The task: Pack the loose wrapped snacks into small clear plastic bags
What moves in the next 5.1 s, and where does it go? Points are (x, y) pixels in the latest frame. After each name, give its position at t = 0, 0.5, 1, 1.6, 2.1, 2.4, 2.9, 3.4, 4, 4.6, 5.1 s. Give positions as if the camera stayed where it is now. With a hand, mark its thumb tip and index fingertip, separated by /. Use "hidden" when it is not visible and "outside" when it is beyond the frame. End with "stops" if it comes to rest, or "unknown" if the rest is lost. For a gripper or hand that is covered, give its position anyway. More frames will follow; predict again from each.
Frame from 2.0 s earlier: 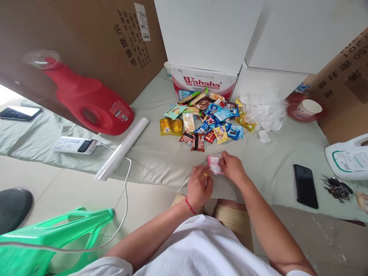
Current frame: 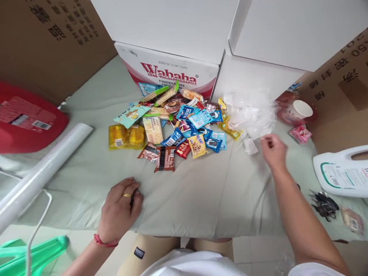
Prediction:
clear plastic wrap sheet: (251, 146) (220, 177) (202, 192) (194, 195) (186, 199) (188, 199) (191, 207) (193, 202) (198, 203) (203, 200) (200, 201)
left hand: (138, 192)/(142, 186) (181, 199)/(182, 198) (195, 203)/(196, 204) (174, 191)/(174, 197) (175, 190)/(175, 197) (174, 194)/(172, 201) (182, 211)/(184, 206) (167, 188)/(168, 193) (170, 188)/(172, 192) (188, 186)/(188, 182) (174, 193)/(172, 193)
right hand: (265, 138)/(264, 137) (219, 186)/(218, 183) (201, 203)/(200, 201) (203, 199)/(206, 196) (181, 224)/(177, 211) (181, 233)/(174, 225) (186, 210)/(187, 206) (211, 205)/(214, 201) (218, 199)/(219, 199) (221, 196)/(220, 196) (225, 193)/(226, 194)

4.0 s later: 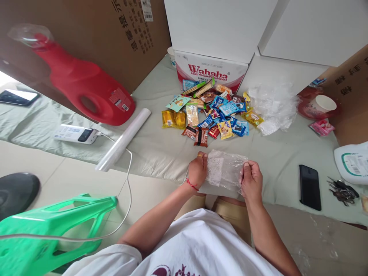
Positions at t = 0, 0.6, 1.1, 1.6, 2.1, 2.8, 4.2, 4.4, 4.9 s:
clear plastic wrap sheet: (225, 170) (227, 170) (227, 169) (218, 172) (217, 168) (213, 168) (229, 168) (229, 168) (234, 170)
left hand: (206, 155)/(206, 159) (217, 157)/(217, 155) (211, 156)/(208, 157) (192, 150)/(189, 151) (175, 164)/(176, 164) (203, 164)/(200, 165) (210, 166)/(210, 151) (212, 171)/(209, 153) (210, 182)/(205, 160)
right hand: (245, 162)/(243, 165) (246, 162)/(244, 165) (249, 162)/(248, 166) (251, 163)/(251, 166) (227, 174)/(235, 160) (224, 169)/(222, 168) (248, 151)/(250, 149) (246, 166)/(250, 156) (263, 161)/(266, 154)

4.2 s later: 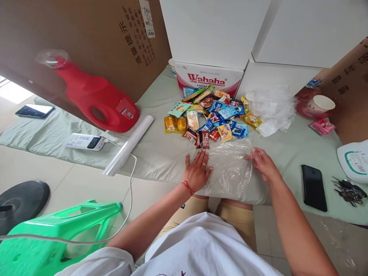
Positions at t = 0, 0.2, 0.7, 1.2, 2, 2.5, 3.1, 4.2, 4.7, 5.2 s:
clear plastic wrap sheet: (229, 169) (228, 169) (234, 171) (236, 173) (228, 174) (215, 173) stops
green-edged wafer packet: (193, 120) (193, 120) (193, 120) (193, 120) (193, 120) (191, 117) (217, 131) (221, 167) stops
green-edged wafer packet: (196, 108) (196, 108) (196, 108) (196, 108) (196, 108) (196, 108) (196, 108) (196, 108) (196, 108) (210, 134)
left hand: (211, 168)/(211, 153) (213, 173)/(210, 155) (212, 183)/(207, 163) (202, 175)/(206, 169) (210, 164)/(212, 153) (211, 165)/(211, 151) (210, 164)/(211, 151) (207, 161)/(209, 150) stops
right hand: (248, 152)/(251, 150) (247, 167)/(251, 157) (264, 162)/(267, 155) (200, 186)/(201, 170) (254, 165)/(251, 158) (187, 122)/(198, 113) (220, 134)/(216, 131) (223, 174)/(220, 162) (211, 155)/(211, 149) unknown

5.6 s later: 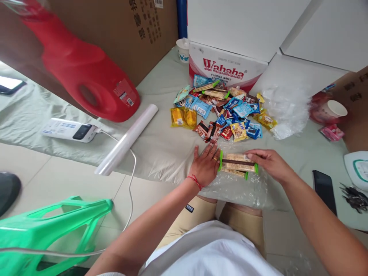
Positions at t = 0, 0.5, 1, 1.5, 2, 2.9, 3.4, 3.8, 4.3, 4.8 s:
clear plastic wrap sheet: (239, 178) (239, 178) (239, 178) (235, 173) (237, 164) (241, 163) (233, 166) (233, 169) (243, 171) (239, 170)
green-edged wafer packet: (238, 162) (230, 164) (232, 166) (233, 166) (233, 166) (233, 165) (229, 165) (230, 166) (235, 166) (232, 166)
left hand: (219, 161)/(221, 150) (219, 161)/(221, 150) (212, 157)/(215, 144) (204, 191)/(207, 189) (206, 149)/(208, 146) (229, 179)/(237, 167) (214, 161)/(212, 150) (205, 158)/(203, 158) (233, 170)/(232, 171) (229, 180)/(235, 167)
right hand: (245, 154)/(240, 154) (232, 173)/(232, 160) (237, 176)/(238, 159) (253, 206)/(245, 199) (260, 169)/(257, 170) (243, 152)/(243, 151) (241, 176)/(227, 167) (242, 179)/(228, 175) (240, 182)/(232, 181) (252, 171)/(252, 166)

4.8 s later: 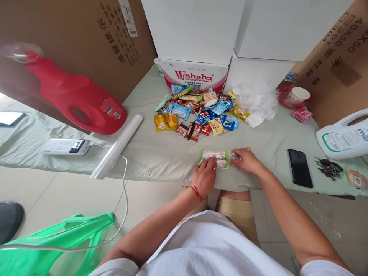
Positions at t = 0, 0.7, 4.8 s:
pink snack packet in clear wrap: (302, 115) (302, 115) (291, 83)
clear plastic wrap sheet: (217, 158) (206, 158) (284, 86)
green-edged wafer packet: (215, 159) (207, 159) (284, 86)
green-edged wafer packet: (215, 157) (206, 157) (284, 85)
left hand: (211, 169)/(215, 157) (200, 162)/(200, 158) (184, 157)/(187, 154)
right hand: (232, 159)/(233, 154) (214, 154)/(213, 155) (293, 86)/(294, 82)

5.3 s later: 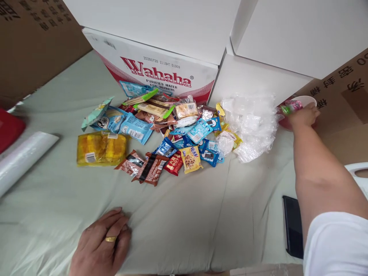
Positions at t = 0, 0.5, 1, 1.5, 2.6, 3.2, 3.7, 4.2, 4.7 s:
clear plastic wrap sheet: hidden hidden (238, 208) (201, 217) (170, 218) (159, 228) (161, 245) (181, 222) (179, 212)
left hand: (126, 225)/(132, 220) (123, 229)/(128, 225) (146, 246)/(156, 231) (177, 224)/(172, 220) (149, 241)/(148, 239) (132, 241)/(126, 245) outside/(154, 240) (125, 240)/(132, 230) unknown

